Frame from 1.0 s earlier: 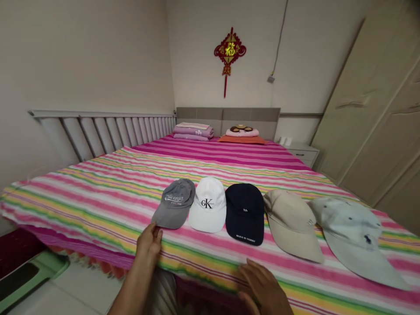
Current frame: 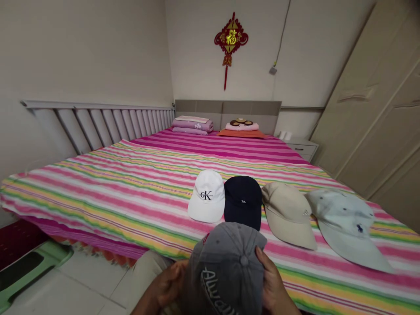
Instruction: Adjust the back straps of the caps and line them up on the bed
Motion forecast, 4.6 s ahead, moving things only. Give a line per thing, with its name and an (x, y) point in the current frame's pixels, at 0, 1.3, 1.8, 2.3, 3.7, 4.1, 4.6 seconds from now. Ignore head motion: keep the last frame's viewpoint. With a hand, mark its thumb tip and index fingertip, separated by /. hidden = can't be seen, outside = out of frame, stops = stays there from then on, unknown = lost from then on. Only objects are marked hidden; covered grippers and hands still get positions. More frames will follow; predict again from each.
gray cap with script lettering: (225, 270) outside outside (228, 311) outside (227, 313) (227, 314)
right hand: (252, 246)/(234, 245) (245, 273)/(246, 285) (243, 273)/(237, 261) (245, 271)/(237, 274) (244, 266)/(243, 274) (240, 275)/(230, 260) (241, 265)/(233, 266)

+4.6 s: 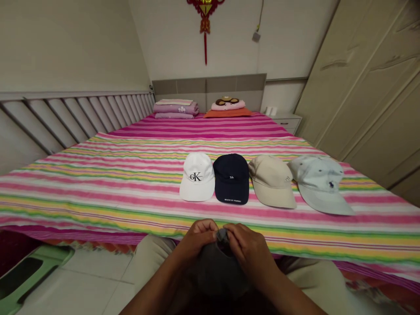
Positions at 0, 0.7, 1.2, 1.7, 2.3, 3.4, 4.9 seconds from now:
gray cap with script lettering: (220, 271) (225, 273) (224, 279) (217, 276) (203, 269) (149, 185) (152, 189)
white CK cap: (197, 177) (197, 177) (197, 177) (197, 177) (197, 177) (197, 177) (223, 246)
left hand: (220, 234)/(216, 237) (214, 234)/(213, 235) (212, 239)/(214, 243) (201, 229)/(198, 243) (197, 224)/(200, 223) (151, 160)/(144, 151) (197, 220)/(206, 214)
right hand: (229, 230)/(223, 233) (233, 225)/(241, 236) (234, 235)/(242, 249) (239, 240)/(239, 250) (225, 269)/(233, 274) (235, 217)/(235, 216) (250, 238)/(238, 229)

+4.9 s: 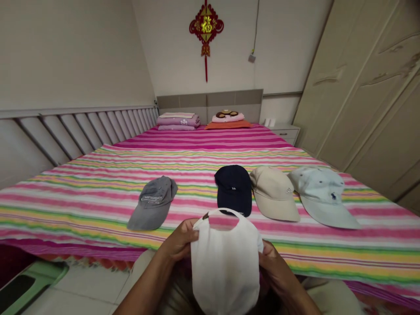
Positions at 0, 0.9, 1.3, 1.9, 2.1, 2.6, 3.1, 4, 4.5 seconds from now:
white CK cap: (225, 262) (234, 292) (236, 291) (232, 272) (219, 260) (154, 195) (152, 199) stops
navy cap: (234, 188) (234, 188) (234, 188) (234, 188) (234, 188) (234, 188) (233, 188) (227, 271) (224, 282)
left hand: (198, 234)/(208, 227) (225, 250)/(225, 249) (208, 234)/(205, 240) (203, 286)/(208, 276) (185, 272)/(189, 260) (140, 207)/(139, 203) (151, 215)/(148, 210) (215, 235)/(223, 222) (218, 245)/(220, 242)
right hand: (252, 253)/(240, 243) (248, 253)/(253, 268) (265, 232)/(266, 247) (247, 255)/(251, 246) (251, 221)/(252, 218) (249, 219)/(252, 220) (239, 206)/(245, 209) (241, 239)/(234, 245) (233, 240)/(232, 249)

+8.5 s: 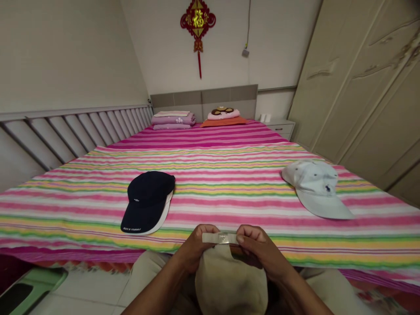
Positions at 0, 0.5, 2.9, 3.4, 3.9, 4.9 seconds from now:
beige cap: (231, 278) (232, 277) (148, 195) hidden hidden (136, 202)
pale blue polo cap: (315, 188) (315, 188) (315, 188) (315, 188) (311, 183) (213, 271)
left hand: (223, 242)/(220, 239) (215, 232)/(212, 238) (144, 211)/(127, 202) unknown
right hand: (236, 234)/(243, 245) (251, 220)/(255, 232) (269, 230)/(274, 227) (326, 220)/(329, 220) (317, 208)/(321, 201) (252, 231)/(243, 228)

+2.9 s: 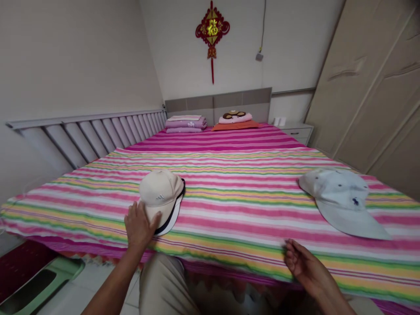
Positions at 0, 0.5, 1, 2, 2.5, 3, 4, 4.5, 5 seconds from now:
beige cap: (159, 197) hidden hidden (146, 207) stops
pale blue polo cap: (341, 200) (341, 200) (337, 194) (226, 285) (232, 309) (233, 314) (236, 302) (235, 271) (138, 171)
right hand: (284, 242)/(291, 240) (354, 237)/(357, 238) (342, 223)/(347, 215) (266, 242)/(256, 238) (252, 250)/(254, 257) (252, 262)/(256, 266) (260, 268)/(262, 258) (284, 222)/(286, 219) (293, 237)/(291, 230)

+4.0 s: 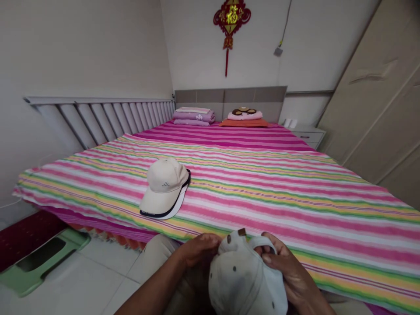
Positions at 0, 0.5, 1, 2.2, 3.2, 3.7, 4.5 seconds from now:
pale blue polo cap: (246, 278) (245, 255) (148, 155) (158, 179) (166, 179) stops
left hand: (218, 240)/(225, 246) (199, 259)/(207, 244) (127, 174)/(130, 165) (139, 198)/(140, 191) (168, 193)/(152, 180) unknown
right hand: (264, 256)/(265, 249) (289, 220)/(291, 217) (295, 235)/(294, 228) (291, 236)/(294, 231) (290, 235)/(292, 232) (290, 235)/(292, 232) (281, 235)/(282, 234)

